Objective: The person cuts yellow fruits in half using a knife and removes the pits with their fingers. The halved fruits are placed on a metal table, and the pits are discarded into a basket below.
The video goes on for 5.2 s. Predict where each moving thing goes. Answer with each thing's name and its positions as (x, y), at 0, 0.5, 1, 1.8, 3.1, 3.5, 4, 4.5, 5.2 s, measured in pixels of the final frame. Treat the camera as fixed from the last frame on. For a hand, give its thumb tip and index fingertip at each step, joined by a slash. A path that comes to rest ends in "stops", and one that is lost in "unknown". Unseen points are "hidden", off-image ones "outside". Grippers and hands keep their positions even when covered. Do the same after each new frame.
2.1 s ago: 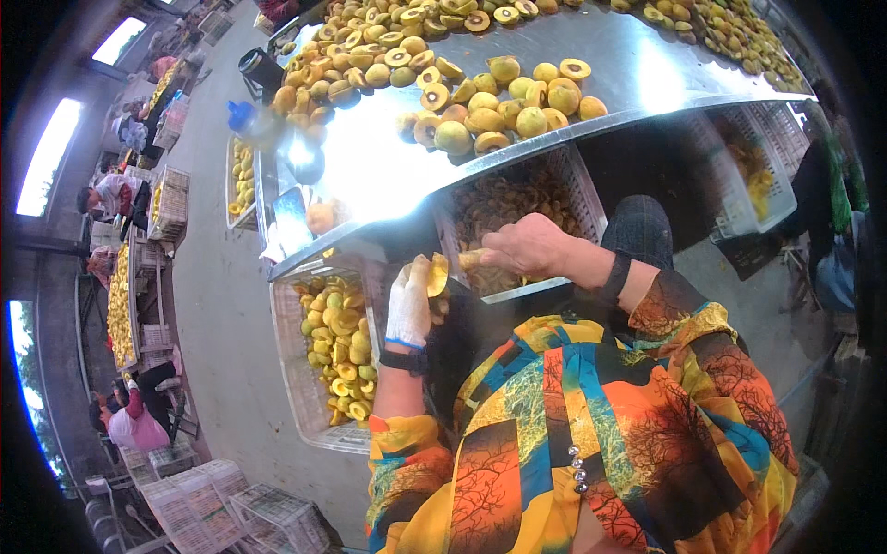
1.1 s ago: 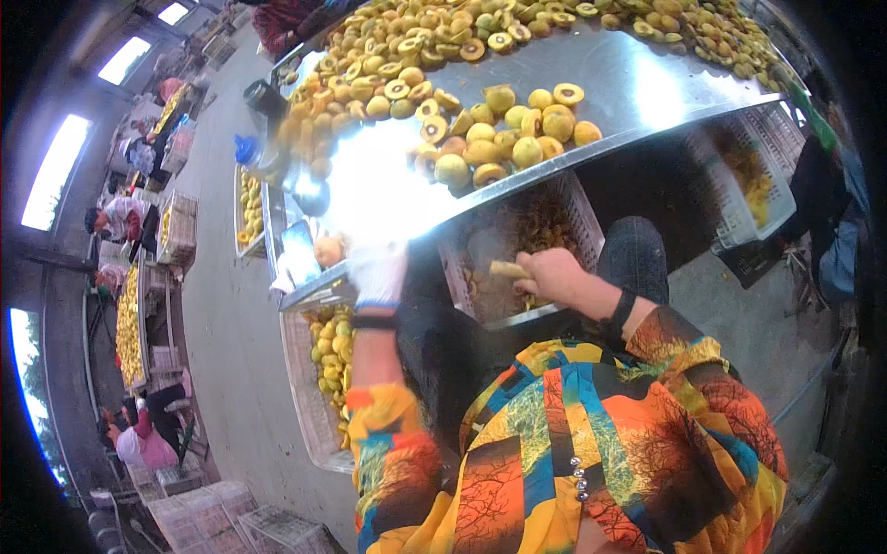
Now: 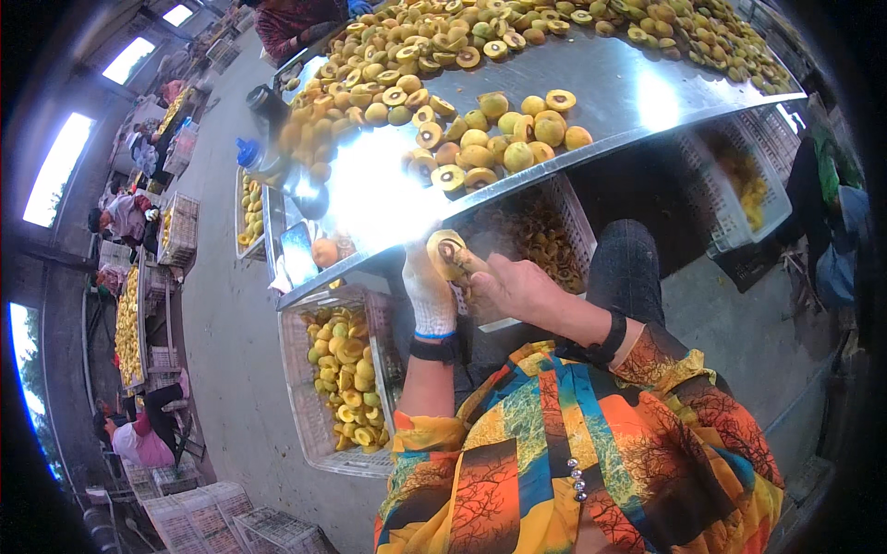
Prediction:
wooden-handled pitting knife: (470, 263) (476, 286) (476, 294) (471, 295) (525, 259) (498, 208) (488, 268) (505, 251) (491, 276)
yellow peach half: (446, 253) (452, 273) (463, 265) (462, 263) hidden hidden hidden hidden hidden
yellow peach half: (448, 177) (448, 177) (448, 177) (448, 177) (448, 182) (472, 235) (459, 251) (475, 246) (465, 260)
left hand: (405, 238)/(436, 224) (422, 235)/(457, 242) (431, 234)/(457, 242) (438, 228)/(460, 239) (456, 175)/(441, 172) (466, 226)/(463, 220) (415, 236)/(453, 228) (408, 245)/(463, 232) (430, 236)/(449, 238)
right hand: (474, 277)/(494, 278) (477, 295)/(496, 312) (473, 324)/(485, 325) (468, 329)/(474, 326) (521, 278)/(534, 269) (485, 234)/(485, 217) (492, 292)/(507, 275) (504, 272)/(505, 282) (494, 301)/(511, 290)

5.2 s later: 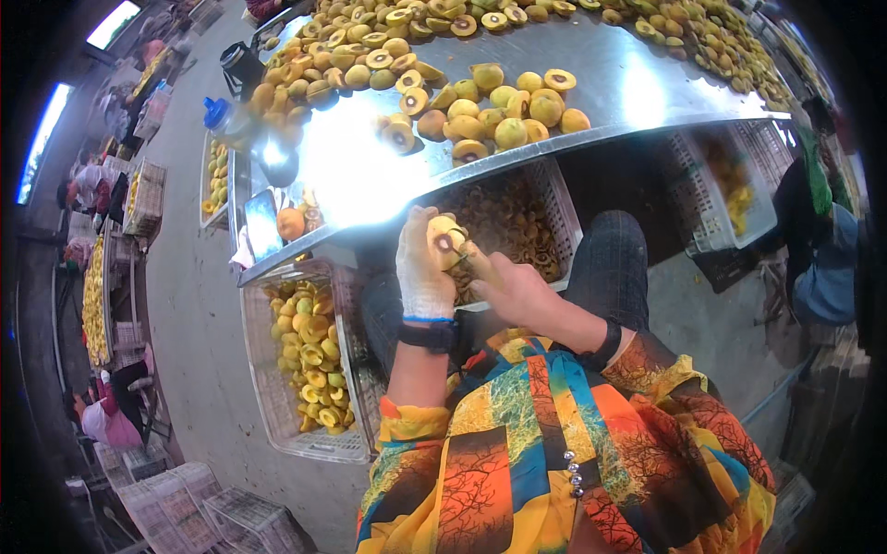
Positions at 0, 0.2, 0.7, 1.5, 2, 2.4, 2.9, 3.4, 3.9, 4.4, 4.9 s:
wooden-handled pitting knife: (474, 259) (472, 259) (472, 271) (473, 245) (500, 248) (545, 209) (501, 213) (472, 245) (468, 256) (457, 266) (456, 270)
yellow peach half: (445, 240) (456, 233) (456, 237) (376, 261) hidden hidden hidden hidden hidden hidden hidden
yellow peach half: (470, 152) (470, 152) (470, 152) (470, 152) (470, 152) (452, 132) (462, 235) (458, 261) (428, 254) (437, 250) (435, 244)
left hand: (411, 212)/(431, 214) (426, 210)/(445, 211) (418, 208)/(450, 209) (349, 241)/(366, 244) (469, 156)/(440, 137) (477, 144)/(453, 127) (426, 237)/(446, 217) (446, 241)/(462, 241) (395, 231)/(418, 230) (402, 236)/(426, 231) (409, 224)/(427, 220)
right hand: (476, 286)/(493, 275) (474, 290)/(492, 279) (472, 297)/(478, 281) (470, 285)/(468, 277) (499, 274)/(504, 256) (525, 239)/(539, 206) (473, 238)/(470, 224) (477, 272)/(465, 251) (459, 284)/(471, 259) (454, 294)/(475, 280) (455, 299)/(458, 291)

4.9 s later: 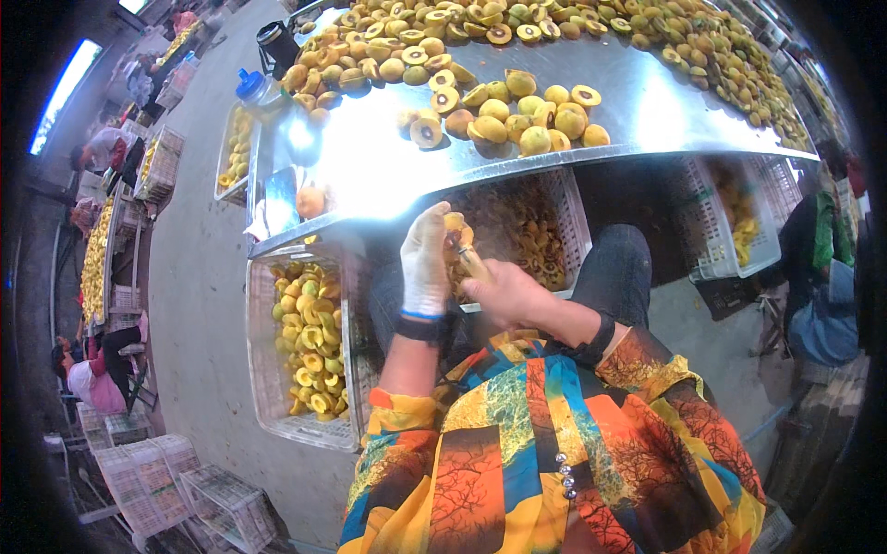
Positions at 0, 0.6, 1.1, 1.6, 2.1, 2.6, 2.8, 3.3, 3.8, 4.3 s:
wooden-handled pitting knife: (471, 262) (463, 256) (488, 251) (513, 263) (513, 191) (480, 223) (484, 241) (484, 266) (483, 268) (468, 258)
yellow peach half: (456, 233) (457, 228) (310, 195) hidden hidden hidden hidden hidden hidden hidden
yellow peach half: (425, 133) (425, 133) (425, 133) (428, 121) (469, 169) (461, 227) (467, 227) (477, 246) (472, 239) (462, 231)
left hand: (432, 211)/(450, 210) (432, 201)/(452, 208) (321, 199)/(303, 184) (442, 141)/(435, 128) (452, 141)/(468, 161) (419, 209)/(459, 209) (423, 208)/(460, 205) (459, 207)/(480, 226) (456, 206)/(466, 218) (440, 202)/(460, 210)
right hand: (468, 289)/(471, 284) (462, 286)/(463, 285) (485, 275)/(499, 265) (509, 286)/(523, 277) (494, 215)/(516, 176) (484, 249)/(504, 237) (484, 269)/(505, 261) (487, 293)/(498, 285) (479, 300)/(485, 299) (473, 289)/(471, 285)

